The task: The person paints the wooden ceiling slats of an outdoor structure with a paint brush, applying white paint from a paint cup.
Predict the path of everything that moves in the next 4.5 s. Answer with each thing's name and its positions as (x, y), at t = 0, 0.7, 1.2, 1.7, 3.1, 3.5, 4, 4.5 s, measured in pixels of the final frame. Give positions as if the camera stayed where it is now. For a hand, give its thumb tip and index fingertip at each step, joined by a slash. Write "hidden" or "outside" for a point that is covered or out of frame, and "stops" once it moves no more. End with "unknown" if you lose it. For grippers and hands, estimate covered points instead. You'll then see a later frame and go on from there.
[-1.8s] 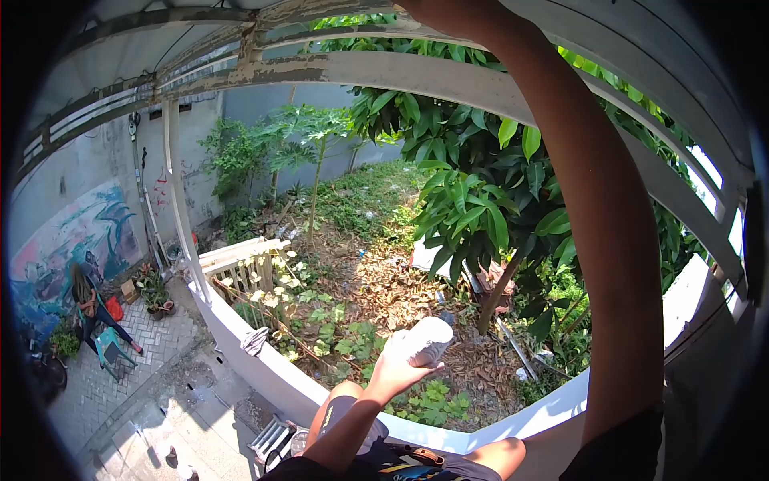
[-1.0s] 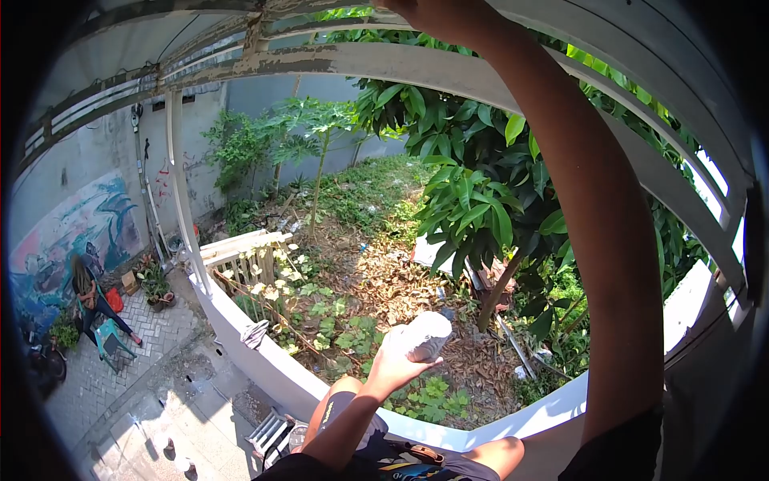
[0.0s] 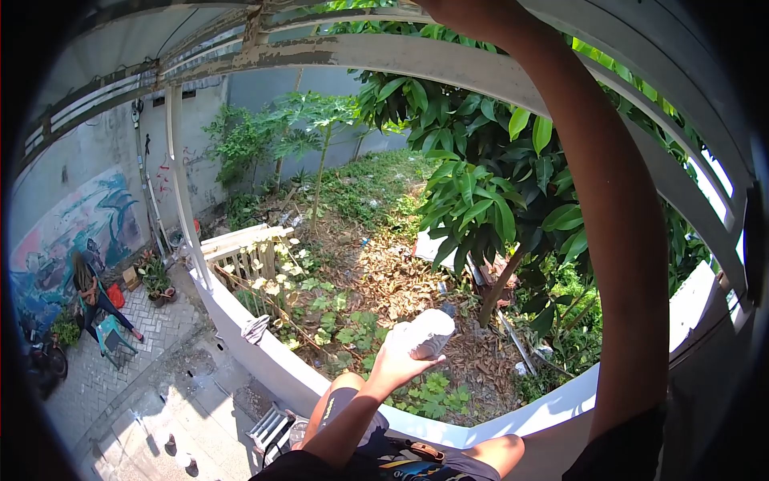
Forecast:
white paint cup: (429, 334) (430, 336) (439, 338) (463, 370) (476, 387) (479, 389) (480, 389) (475, 381)
wooden paint brush with purple tip: hidden hidden hidden (562, 376) (511, 385) (511, 387) (522, 389) (531, 390)
left hand: (443, 361)/(421, 326) (442, 363)/(422, 327) (449, 368)/(423, 317) (468, 397)/(457, 344) (472, 403)/(473, 363) (473, 404)/(476, 366) (474, 405)/(478, 367) (475, 403)/(470, 362)
right hand: outside outside (633, 106)/(630, 94) (582, 376)/(576, 368) (512, 385)/(513, 381) (511, 389)/(515, 384) (522, 392)/(526, 388) (548, 392)/(544, 386)

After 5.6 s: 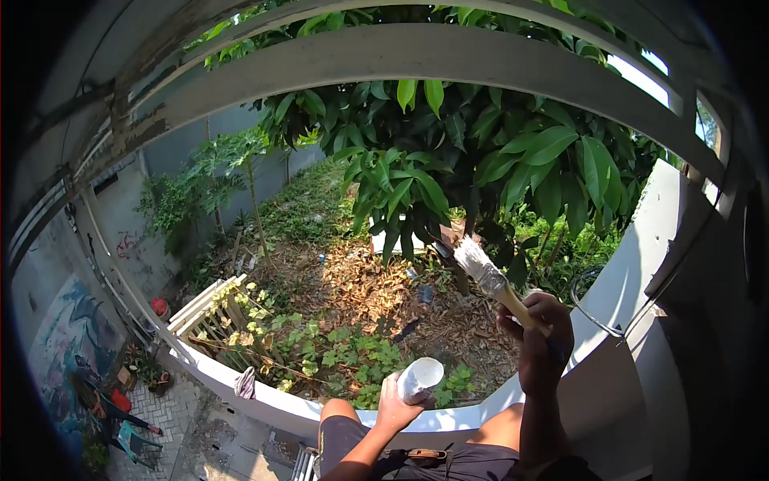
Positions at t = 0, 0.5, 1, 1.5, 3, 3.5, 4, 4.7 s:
wooden paint brush with purple tip: (507, 296) (459, 69) (415, 27) (401, 9) (318, 32) (304, 20) (289, 27) (307, 29)
left hand: (434, 400)/(406, 371) (430, 413)/(409, 389) stops
right hand: (527, 325)/(530, 309) (492, 139)/(464, 84) (440, 71)/(412, 34) (432, 59)/(406, 30) (356, 79)/(327, 54) (331, 72)/(308, 50) (325, 72)/(306, 58) (333, 82)/(312, 61)

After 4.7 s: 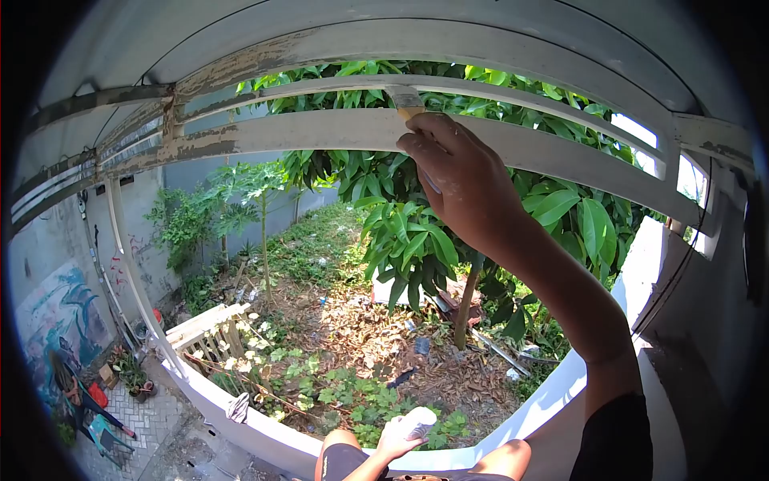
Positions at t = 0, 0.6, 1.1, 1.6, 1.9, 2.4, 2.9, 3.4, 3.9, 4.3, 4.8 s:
wooden paint brush with purple tip: (412, 115) (432, 85) (376, 106) (373, 115) (372, 119) (351, 101) (338, 108) (343, 116) (363, 140) (359, 122) (348, 123)
right hand: (424, 160)/(414, 142) (437, 108)/(436, 93) (390, 141)/(380, 131) (384, 152)/(373, 140) (382, 157)/(367, 143) (358, 146)/(348, 137) (341, 153)/(337, 145) (338, 165)/(337, 158) (359, 161)/(367, 147) (348, 125)/(364, 121) (338, 126)/(347, 122)

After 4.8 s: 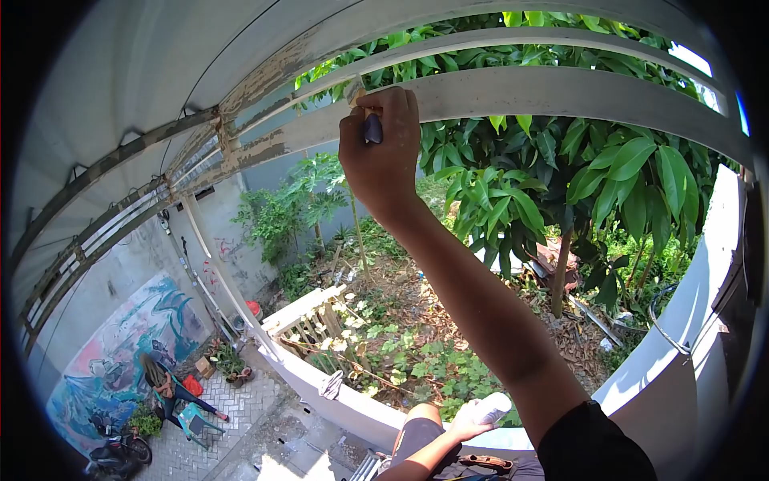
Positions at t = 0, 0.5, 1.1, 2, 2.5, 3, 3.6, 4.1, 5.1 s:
white paint cup: (493, 409) (485, 412) (480, 416) (481, 419) (481, 420) (488, 404) (503, 415) (505, 409) (472, 406)
wooden paint brush with purple tip: (364, 107) (360, 104) (366, 94) (357, 95) (426, 337) (557, 417) (538, 424) (524, 415) (506, 210)
left hand: (494, 424)/(485, 405) (490, 428)/(482, 407) (489, 430)/(484, 410) (494, 433)/(489, 406) (493, 427)/(488, 405) (499, 419)/(481, 398) (507, 433)/(496, 404) (508, 429)/(498, 398) (480, 420)/(463, 400)
right hand: (355, 112)/(362, 106) (353, 106)/(359, 101) (348, 88)/(356, 84) (340, 87)/(342, 82) (444, 345)/(444, 333) (562, 423)/(560, 420) (542, 426)/(538, 425) (526, 416)/(523, 417) (508, 228)/(500, 217)

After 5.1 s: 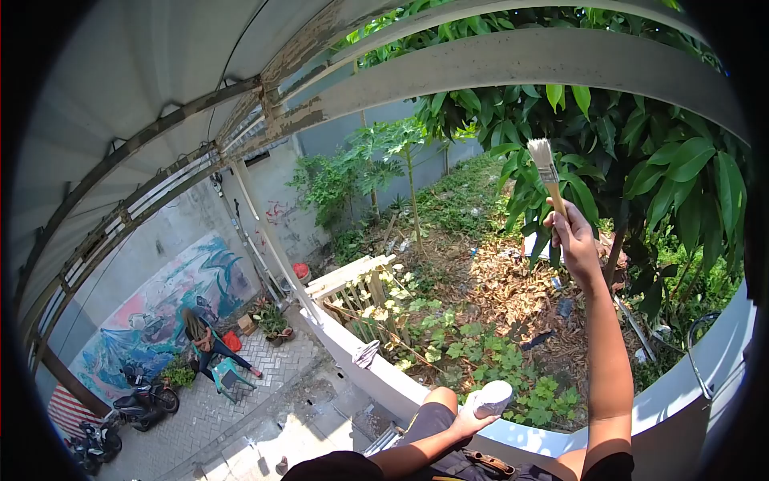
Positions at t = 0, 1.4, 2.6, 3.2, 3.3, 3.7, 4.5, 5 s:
wooden paint brush with purple tip: (555, 195) (419, 53) (545, 419) (533, 253) (521, 126) (437, 32) (414, 37) (524, 207)
right hand: (555, 216)/(548, 203) (448, 89)/(447, 84) (543, 419)/(544, 419) (550, 290)/(553, 254) (550, 189)/(540, 141) (463, 44)/(436, 17) (434, 42)/(414, 21) (569, 227)/(569, 195)

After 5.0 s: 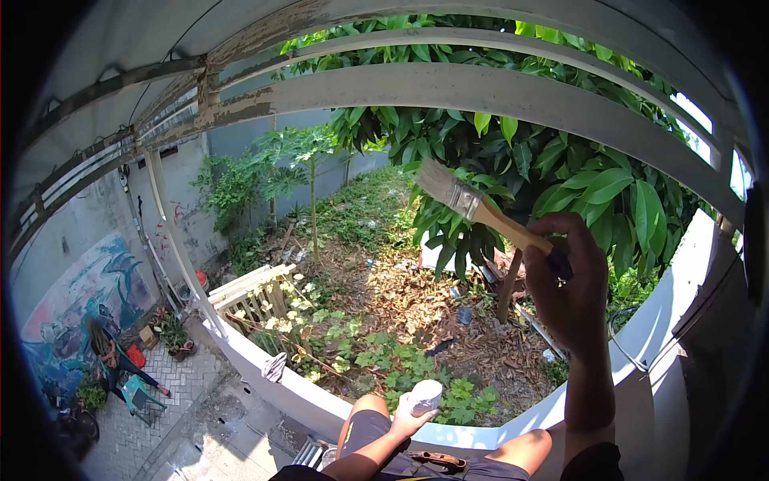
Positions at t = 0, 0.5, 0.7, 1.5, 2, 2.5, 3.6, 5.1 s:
white paint cup: (424, 398) (427, 400) (427, 400) (425, 397) (427, 399) (428, 400) (471, 412) (489, 417)
wooden paint brush with purple tip: (495, 219) (466, 17) (436, 17) (360, 14) (419, 9) (514, 18) (480, 420) (511, 406)
left hand: (436, 413)/(415, 393) (437, 415)/(417, 394) (437, 415)/(417, 395) (436, 413)/(416, 393) (438, 414)/(419, 394) (438, 415)/(420, 395) (480, 432)/(466, 398) (485, 451)/(492, 390)
right hand: (533, 236)/(535, 211) outside/(499, 5) outside/(500, 15) outside outside outside (480, 413)/(459, 411) (507, 417)/(488, 406)

